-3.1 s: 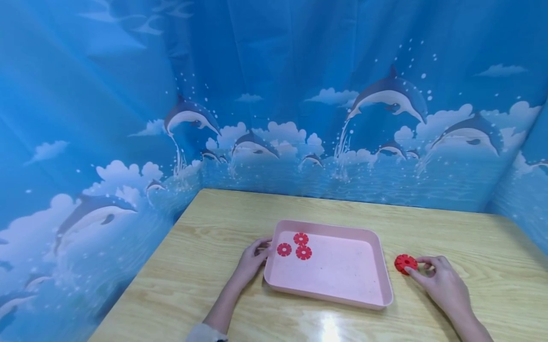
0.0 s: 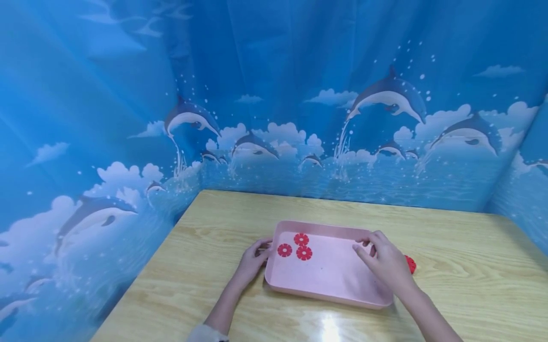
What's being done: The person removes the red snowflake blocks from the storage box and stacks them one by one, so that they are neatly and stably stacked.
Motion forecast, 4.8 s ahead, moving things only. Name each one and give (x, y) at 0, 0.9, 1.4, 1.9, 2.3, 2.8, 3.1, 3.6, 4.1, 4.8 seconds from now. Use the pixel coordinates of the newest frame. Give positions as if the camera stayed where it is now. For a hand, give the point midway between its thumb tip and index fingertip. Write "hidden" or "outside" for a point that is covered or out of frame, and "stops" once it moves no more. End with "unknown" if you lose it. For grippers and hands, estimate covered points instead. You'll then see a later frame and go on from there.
red snowflake block: (304, 253) (304, 253) (303, 254) (306, 253) (327, 250) (360, 247) (382, 248) (404, 252) (408, 259) (406, 261)
right hand: (355, 245) (305, 257) (306, 257) (310, 258) (332, 254) (367, 251) (388, 252) (409, 259) (413, 263) (412, 267)

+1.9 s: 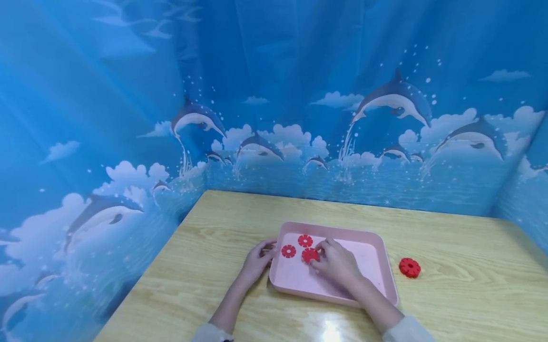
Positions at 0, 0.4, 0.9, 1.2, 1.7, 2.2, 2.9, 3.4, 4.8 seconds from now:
red snowflake block: (310, 255) (332, 252) (365, 249) (387, 250) (409, 255) (412, 261) stops
right hand: (314, 259) (336, 256) (372, 253) (393, 254) (414, 261) (418, 266) stops

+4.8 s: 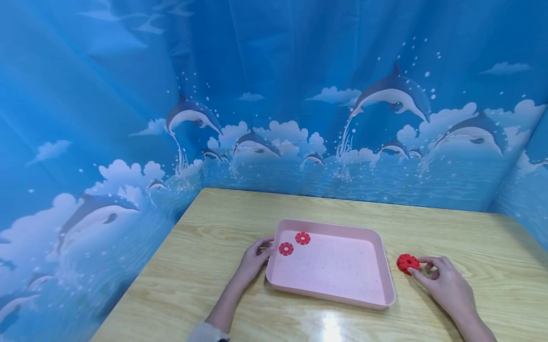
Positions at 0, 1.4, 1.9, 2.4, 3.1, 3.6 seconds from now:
right hand: (415, 268) (410, 263) (410, 264) (409, 265) (405, 253) (331, 245)

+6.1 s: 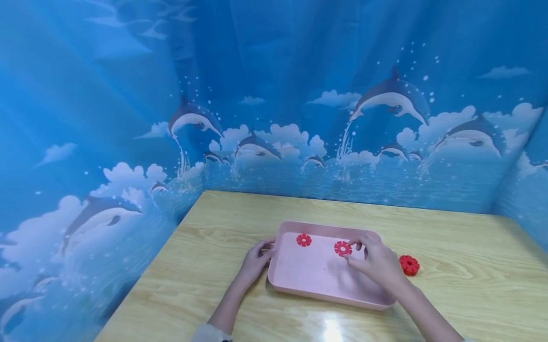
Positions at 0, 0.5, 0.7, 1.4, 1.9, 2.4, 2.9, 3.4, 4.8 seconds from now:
red snowflake block: (343, 249) (372, 252) (385, 252) (411, 256) (412, 261) stops
right hand: (347, 252) (378, 255) (390, 255) (415, 260) (417, 265) stops

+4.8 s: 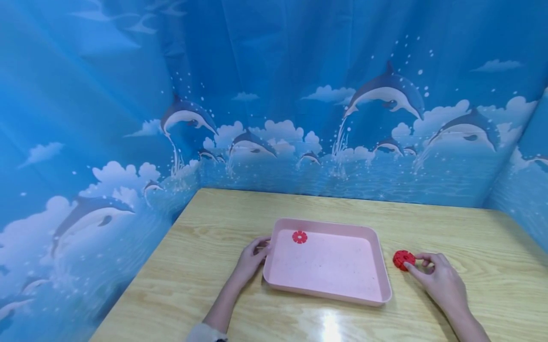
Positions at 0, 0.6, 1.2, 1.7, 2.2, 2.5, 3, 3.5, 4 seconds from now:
right hand: (410, 262) (410, 263) (412, 257) (372, 238) (313, 236) (302, 238) (300, 239) (301, 241) (305, 242)

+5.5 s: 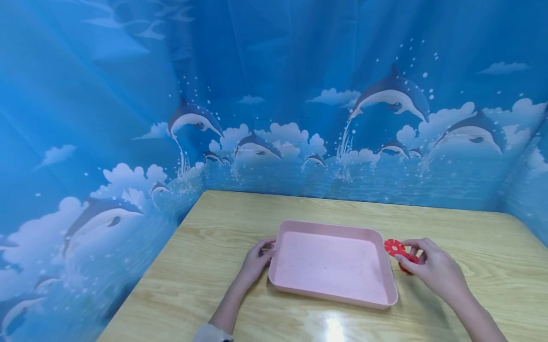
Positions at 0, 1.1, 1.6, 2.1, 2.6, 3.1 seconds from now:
red snowflake block: (395, 248) (412, 258) stops
right hand: (399, 251) (417, 263) stops

